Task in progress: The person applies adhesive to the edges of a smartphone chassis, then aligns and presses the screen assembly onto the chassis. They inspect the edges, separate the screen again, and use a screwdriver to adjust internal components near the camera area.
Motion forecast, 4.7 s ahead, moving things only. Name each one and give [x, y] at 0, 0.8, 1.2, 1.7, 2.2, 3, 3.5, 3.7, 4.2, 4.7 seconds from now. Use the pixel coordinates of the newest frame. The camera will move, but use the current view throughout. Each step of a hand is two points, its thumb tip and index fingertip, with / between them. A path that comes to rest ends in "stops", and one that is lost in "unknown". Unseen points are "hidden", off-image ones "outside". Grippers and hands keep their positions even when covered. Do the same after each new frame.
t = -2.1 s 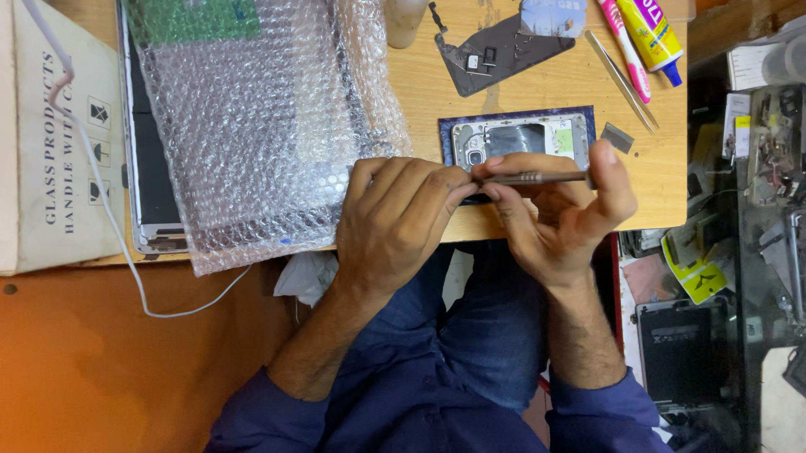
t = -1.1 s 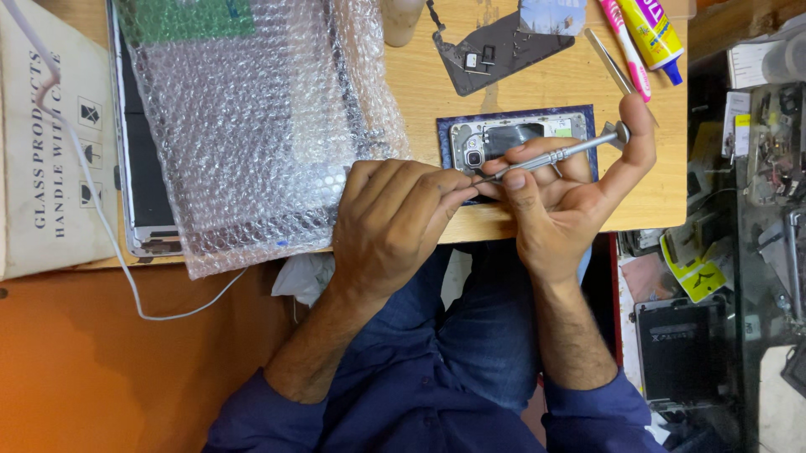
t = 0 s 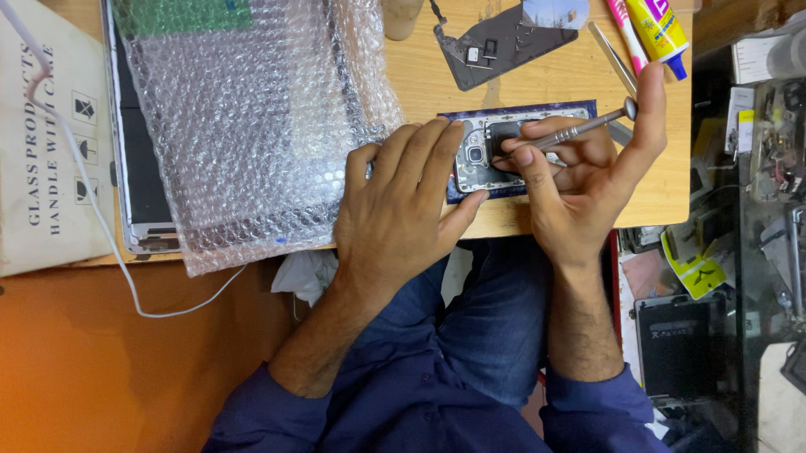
silver precision screwdriver: [567, 133] [562, 133] [561, 133] [554, 142] [552, 145] [560, 149] [556, 158] [557, 159] [555, 167] [558, 142]
left hand: [481, 200]/[454, 122] [480, 199]/[451, 124] [481, 199]/[451, 125] [479, 199]/[451, 126] [480, 198]/[451, 123] [480, 192]/[472, 166] [477, 189]/[467, 179] [478, 190]/[467, 181] [476, 189]/[464, 179] [478, 194]/[452, 136]
right hand: [526, 144]/[651, 91] [522, 142]/[640, 87] [521, 143]/[640, 90] [513, 150]/[626, 105] [514, 155]/[627, 109] [520, 153]/[641, 99] [513, 167]/[632, 120] [516, 166]/[634, 118] [509, 173]/[626, 131] [517, 150]/[646, 113]

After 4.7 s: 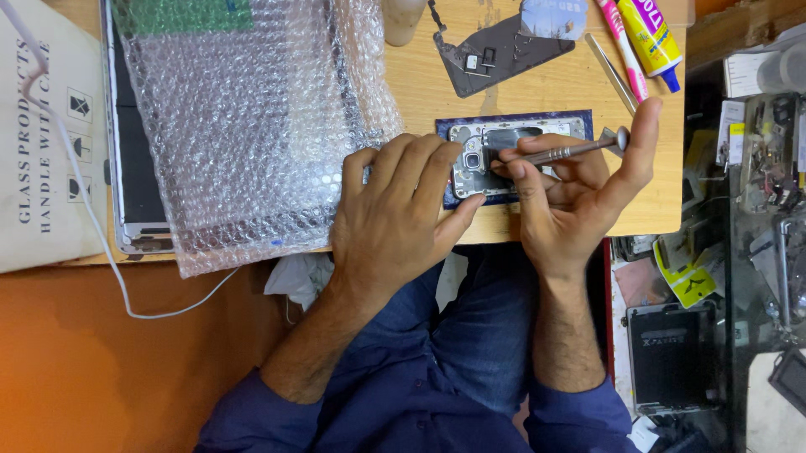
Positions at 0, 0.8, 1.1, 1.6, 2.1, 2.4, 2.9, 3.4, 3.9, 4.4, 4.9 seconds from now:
silver precision screwdriver: [559, 152] [542, 154] [507, 149] [540, 146] [599, 132] [634, 124] [692, 111] [672, 112] [682, 118] stops
left hand: [477, 201]/[453, 144] [475, 199]/[450, 144] [476, 200]/[450, 145] [468, 155]/[459, 139] [527, 18]/[527, 7] [531, 7]/outside outside outside outside outside outside
right hand: [518, 159]/[647, 125] [506, 165]/[595, 124] [494, 158]/[530, 106] [497, 156]/[555, 95] [505, 151]/[547, 90] [501, 148]/[515, 97] [664, 107]/[784, 89] [659, 107]/[757, 96] [665, 112]/[763, 105] stops

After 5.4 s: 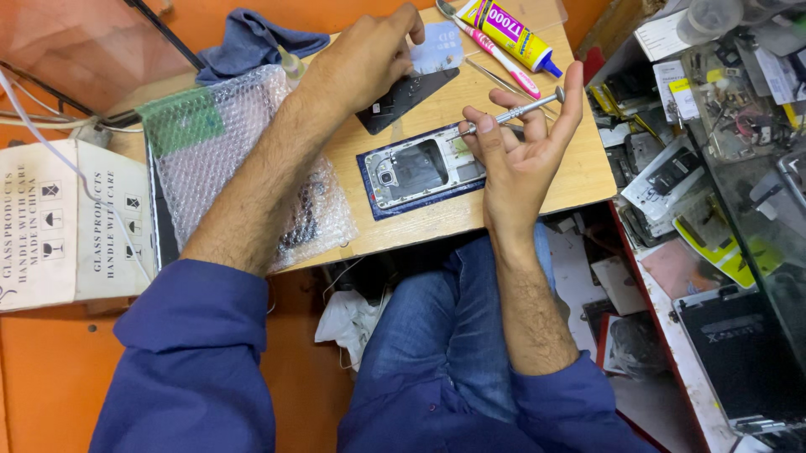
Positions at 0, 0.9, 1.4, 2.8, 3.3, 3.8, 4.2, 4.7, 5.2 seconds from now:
silver precision screwdriver: [514, 113] [520, 112] [451, 100] [502, 164] [447, 189] [455, 176] [475, 126] [457, 132] [444, 135]
left hand: [411, 62]/[413, 33] [414, 68]/[421, 35] [394, 86]/[397, 57] [352, 273]/[360, 265] [358, 197]/[355, 174] [372, 161]/[366, 147] [383, 163]/[370, 148] [388, 170]/[372, 155] [386, 173]/[370, 160]
right hand: [485, 116]/[580, 72] [484, 115]/[592, 82] [417, 104]/[417, 88] [479, 116]/[473, 125] [390, 163]/[391, 156] [401, 147]/[399, 143] [490, 112]/[476, 94] [417, 143]/[529, 92] [409, 144]/[515, 101]

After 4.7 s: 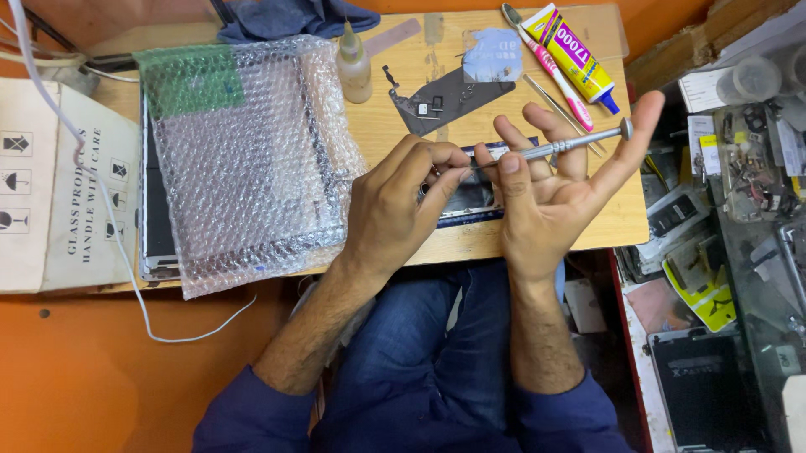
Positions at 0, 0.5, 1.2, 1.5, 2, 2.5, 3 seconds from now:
silver precision screwdriver: [554, 147] [543, 149] [504, 154] [443, 185] [430, 201] [474, 168] [483, 169]
left hand: [466, 174]/[454, 155] [463, 177]/[450, 160] [433, 182]/[425, 172] [420, 236]/[407, 206] [418, 239]/[399, 205] [418, 220]/[407, 204] [416, 212]/[406, 201]
right hand: [511, 152]/[642, 121] [503, 151]/[634, 130] [473, 168]/[574, 127] [430, 204]/[456, 152] [427, 211]/[434, 173] [448, 185]/[523, 125] [456, 185]/[548, 126]

